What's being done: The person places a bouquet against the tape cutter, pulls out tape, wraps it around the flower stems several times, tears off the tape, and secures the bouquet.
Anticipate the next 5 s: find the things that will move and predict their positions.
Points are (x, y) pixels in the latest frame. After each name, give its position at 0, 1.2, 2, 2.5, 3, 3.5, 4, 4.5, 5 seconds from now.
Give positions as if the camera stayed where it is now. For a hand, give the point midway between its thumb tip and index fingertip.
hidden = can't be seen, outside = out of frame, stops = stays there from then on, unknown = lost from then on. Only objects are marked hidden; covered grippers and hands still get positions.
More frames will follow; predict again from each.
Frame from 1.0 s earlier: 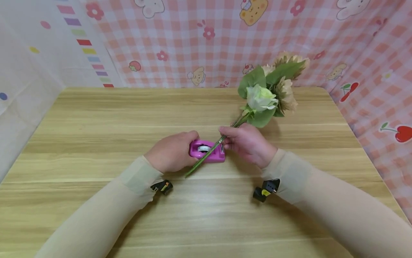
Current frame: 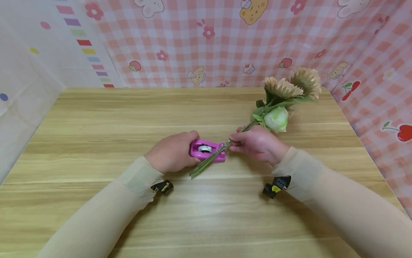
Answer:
bouquet of artificial flowers: (268, 113) (263, 112) (264, 115) (266, 111) (264, 110) (253, 99) (252, 99) (254, 96) (265, 106)
right hand: (230, 136) (227, 134) (225, 140) (228, 138) (227, 135) (220, 130) (219, 131) (219, 133) (229, 135)

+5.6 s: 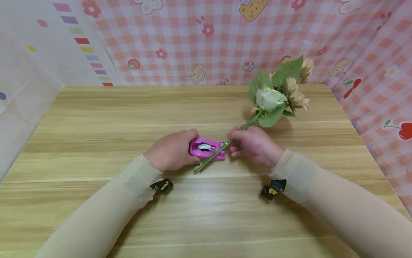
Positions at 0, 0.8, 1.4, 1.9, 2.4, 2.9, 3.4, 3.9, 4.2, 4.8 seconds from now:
bouquet of artificial flowers: (267, 108) (272, 109) (273, 114) (274, 110) (270, 107) (271, 107) (269, 110) (266, 107) stops

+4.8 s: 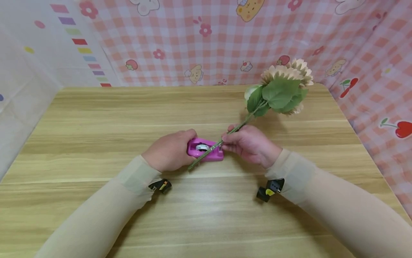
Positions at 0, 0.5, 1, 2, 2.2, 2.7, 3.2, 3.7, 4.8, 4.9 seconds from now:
bouquet of artificial flowers: (263, 105) (263, 102) (263, 102) (268, 105) (268, 105) (266, 109) (262, 110) (257, 112) (253, 113) (253, 113)
right hand: (223, 135) (222, 134) (221, 134) (230, 132) (231, 132) (235, 134) (232, 134) (224, 147) stops

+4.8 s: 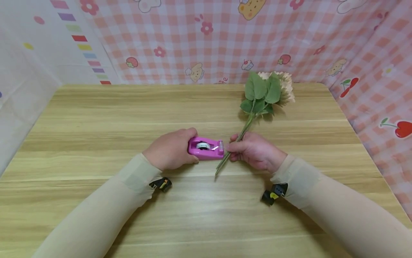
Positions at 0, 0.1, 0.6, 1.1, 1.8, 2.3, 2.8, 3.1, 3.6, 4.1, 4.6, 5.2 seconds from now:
bouquet of artificial flowers: (254, 112) (254, 112) (251, 111) (248, 110) (248, 110) (248, 110) (248, 109) (248, 109) (248, 109) (248, 107) (248, 106) (253, 105)

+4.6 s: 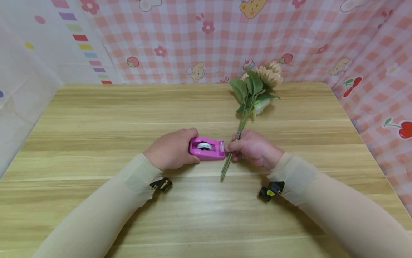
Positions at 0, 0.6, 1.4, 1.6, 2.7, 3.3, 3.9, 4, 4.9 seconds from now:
bouquet of artificial flowers: (249, 106) (255, 105) (266, 96) (267, 96) (272, 101) (274, 101) (269, 91) (268, 88) (237, 87)
right hand: (226, 149) (231, 143) (236, 133) (235, 134) (233, 136) (234, 136) (238, 133) (238, 133) (241, 141)

